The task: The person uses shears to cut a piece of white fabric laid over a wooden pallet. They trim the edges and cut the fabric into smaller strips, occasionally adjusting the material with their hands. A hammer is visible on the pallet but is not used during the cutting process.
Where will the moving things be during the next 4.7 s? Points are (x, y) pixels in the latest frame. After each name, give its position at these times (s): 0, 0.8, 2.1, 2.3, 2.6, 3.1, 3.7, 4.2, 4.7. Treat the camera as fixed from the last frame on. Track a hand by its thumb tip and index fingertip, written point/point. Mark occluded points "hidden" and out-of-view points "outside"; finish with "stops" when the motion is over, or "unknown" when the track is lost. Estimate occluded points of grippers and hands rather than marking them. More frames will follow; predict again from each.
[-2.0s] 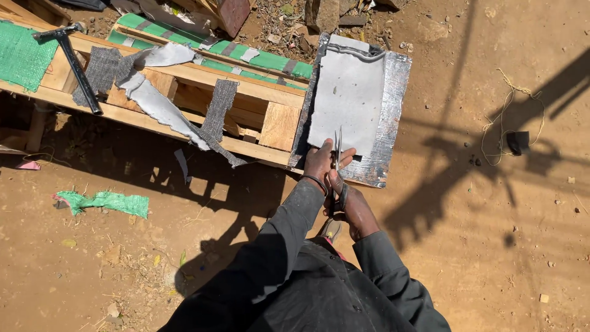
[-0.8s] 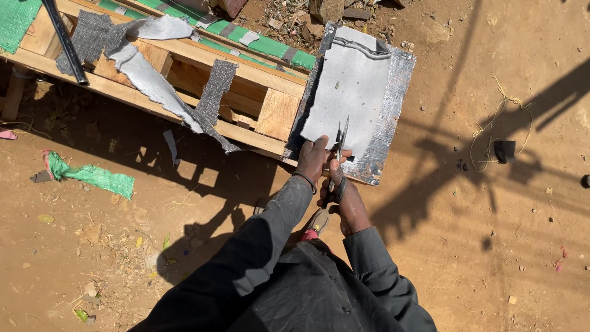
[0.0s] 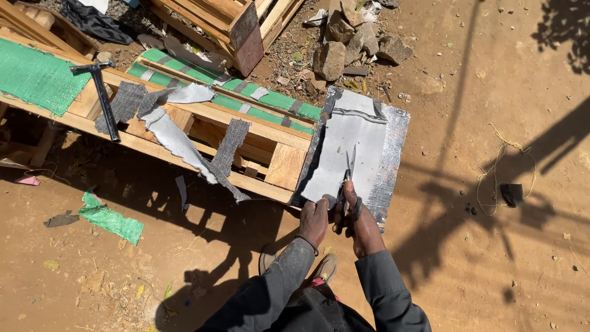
black-handled metal shears: (348, 178) (344, 171) (389, 93) (373, 86) (426, 118) (378, 193) (372, 226) (337, 253) (337, 228)
long white fabric with grey seams: (348, 152) (344, 149) (346, 157) (343, 158) (358, 140) (351, 160) (346, 166) (345, 171) (344, 173)
left hand: (327, 196)/(318, 200) (320, 193)/(313, 199) (345, 116)/(329, 110) (338, 119)/(328, 115) (336, 133)/(338, 135) (325, 175)/(317, 178) (327, 194)/(314, 190) (330, 198)/(307, 191) (332, 204)/(323, 200)
right hand: (346, 183)/(335, 215) (334, 173)/(334, 201) (374, 116)/(388, 116) (374, 113)/(385, 104) (397, 125)/(401, 125) (356, 210)/(367, 211) (349, 246)/(362, 251) (340, 265)/(334, 292) (333, 236)/(327, 262)

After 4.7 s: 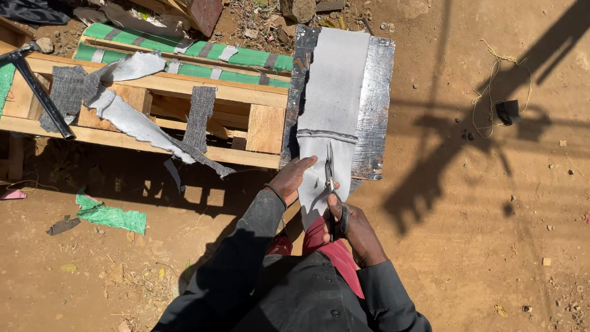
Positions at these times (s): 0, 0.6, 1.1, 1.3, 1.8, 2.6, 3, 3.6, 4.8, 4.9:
black-handled metal shears: (331, 184) (325, 173) (322, 152) (327, 138) (324, 130) (327, 118) (323, 103) (335, 73) (354, 105) (342, 114)
long white fabric with grey seams: (330, 124) (329, 118) (328, 117) (329, 113) (328, 113) (325, 112) (320, 115) (320, 119) (324, 108) (325, 106)
left hand: (322, 160)/(314, 157) (313, 155)/(308, 152) (306, 163)/(307, 165) (305, 162)/(306, 167) (302, 166)/(302, 171) (300, 166)/(302, 170) (296, 169)/(298, 170) (295, 171)/(297, 170) (303, 142)/(273, 130) (311, 138)/(281, 123)
right hand: (328, 194)/(326, 220) (318, 176)/(314, 201) (316, 160)/(312, 186) (322, 148)/(312, 182) (323, 132)/(313, 169) (321, 121)/(318, 153) (321, 106)/(312, 142) (331, 76)/(323, 109) (334, 133)/(356, 133) (335, 142)/(352, 132)

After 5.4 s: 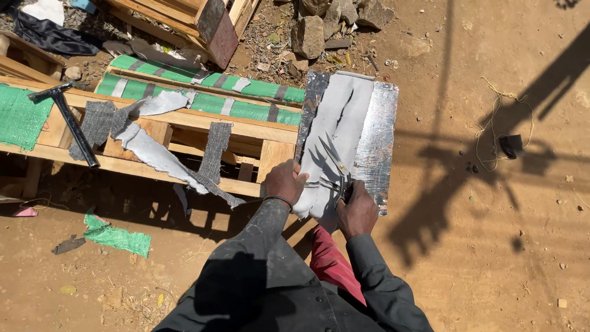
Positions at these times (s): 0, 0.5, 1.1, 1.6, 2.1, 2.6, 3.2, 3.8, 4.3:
black-handled metal shears: (344, 172) (338, 161) (372, 187) (366, 199) (372, 190) (341, 171) (332, 156) (335, 146) (336, 138)
long white fabric with grey seams: (334, 146) (338, 143) (338, 163) (334, 148) (339, 144) (327, 147) (333, 144) stops
left hand: (307, 178)/(297, 173) (316, 164)/(311, 162) (309, 193)/(307, 171) (203, 136)/(155, 141) (335, 124)/(314, 108) (329, 123)/(313, 118) (329, 116)/(314, 120) (331, 117)/(318, 117) (335, 122)/(321, 119)
right hand: (340, 202)/(351, 193) (342, 193)/(353, 176) (361, 219)/(369, 209) (358, 226)/(365, 220) (360, 195)/(360, 214) (341, 174)/(331, 201) (330, 156)/(315, 189) (325, 149)/(326, 175) (323, 139)/(323, 165)

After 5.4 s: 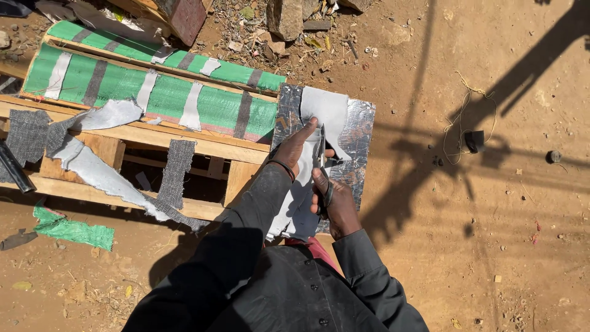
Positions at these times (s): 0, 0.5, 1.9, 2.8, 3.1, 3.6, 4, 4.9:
black-handled metal shears: (321, 164) (322, 167) (312, 180) (317, 160) (312, 167) (315, 159) (311, 175) (305, 191)
long white fabric with grey seams: (311, 161) (319, 147) (313, 152) (312, 155) (309, 156) stops
left hand: (327, 121)/(314, 127) (316, 132)/(301, 141) (292, 187)/(293, 183) (286, 212)/(289, 203) (278, 208)/(286, 212) (276, 222)/(279, 220) (297, 175)/(273, 154) (296, 168)/(291, 166)
right hand: (314, 170)/(313, 193) (312, 173)/(312, 196) (308, 187)/(297, 213) (314, 167)/(300, 201) (304, 174)/(304, 197) (310, 167)/(306, 194) (304, 186)/(301, 208) (301, 197)/(287, 227)

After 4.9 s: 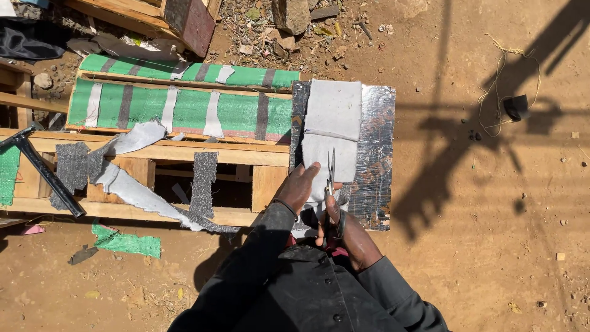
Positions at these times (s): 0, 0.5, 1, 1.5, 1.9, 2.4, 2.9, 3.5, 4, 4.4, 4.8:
black-handled metal shears: (330, 187) (331, 186) (333, 175) (336, 161) (332, 168) (334, 169) (332, 176) (331, 160) (330, 150) (333, 152) (328, 165)
left hand: (318, 165)/(314, 163) (318, 173)/(318, 173) (314, 189)/(312, 186) (314, 198)/(310, 206) (320, 155)/(297, 142) (335, 146)/(312, 137) (323, 144)/(307, 144) (325, 151)/(316, 149) (321, 162)/(316, 160) (324, 166)/(318, 163) (316, 146)/(303, 143)
right hand: (326, 194)/(315, 225) (322, 197)/(321, 223) (328, 184)/(324, 209) (336, 165)/(327, 194) (327, 175)/(329, 200) (326, 178)/(324, 202) (323, 183)/(324, 208) (323, 169)/(325, 196) (332, 156)/(316, 188) (330, 163)/(325, 189) (324, 172)/(324, 198)

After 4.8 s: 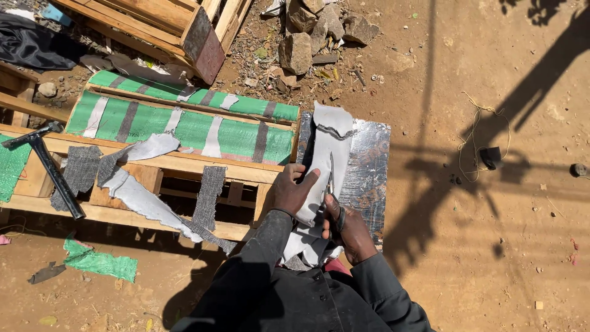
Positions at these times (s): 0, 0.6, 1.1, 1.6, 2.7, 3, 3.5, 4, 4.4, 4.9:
black-handled metal shears: (331, 190) (325, 196) (324, 200) (324, 192) (327, 182) (328, 181) (324, 198) (320, 184) (322, 187) (325, 185)
long white fabric with grey seams: (321, 180) (320, 177) (321, 177) (319, 177) (318, 183) (317, 183) (315, 181) (315, 181) (311, 182) (312, 188)
left hand: (320, 172)/(306, 170) (316, 168)/(299, 169) (317, 168)/(298, 168) (315, 173)/(297, 171) (311, 182)/(313, 179) (316, 180)/(303, 178) (317, 145)/(296, 145) (307, 146)/(296, 146) (306, 154)/(300, 152) (311, 150)/(309, 147)
right hand: (326, 196)/(324, 222) (323, 205)/(322, 232) (319, 206)/(316, 241) (324, 201)/(318, 231) (329, 189)/(319, 218) (328, 189)/(320, 216) (314, 208)/(321, 232) (315, 193)/(316, 225) (318, 198)/(323, 225) (319, 195)/(326, 221)

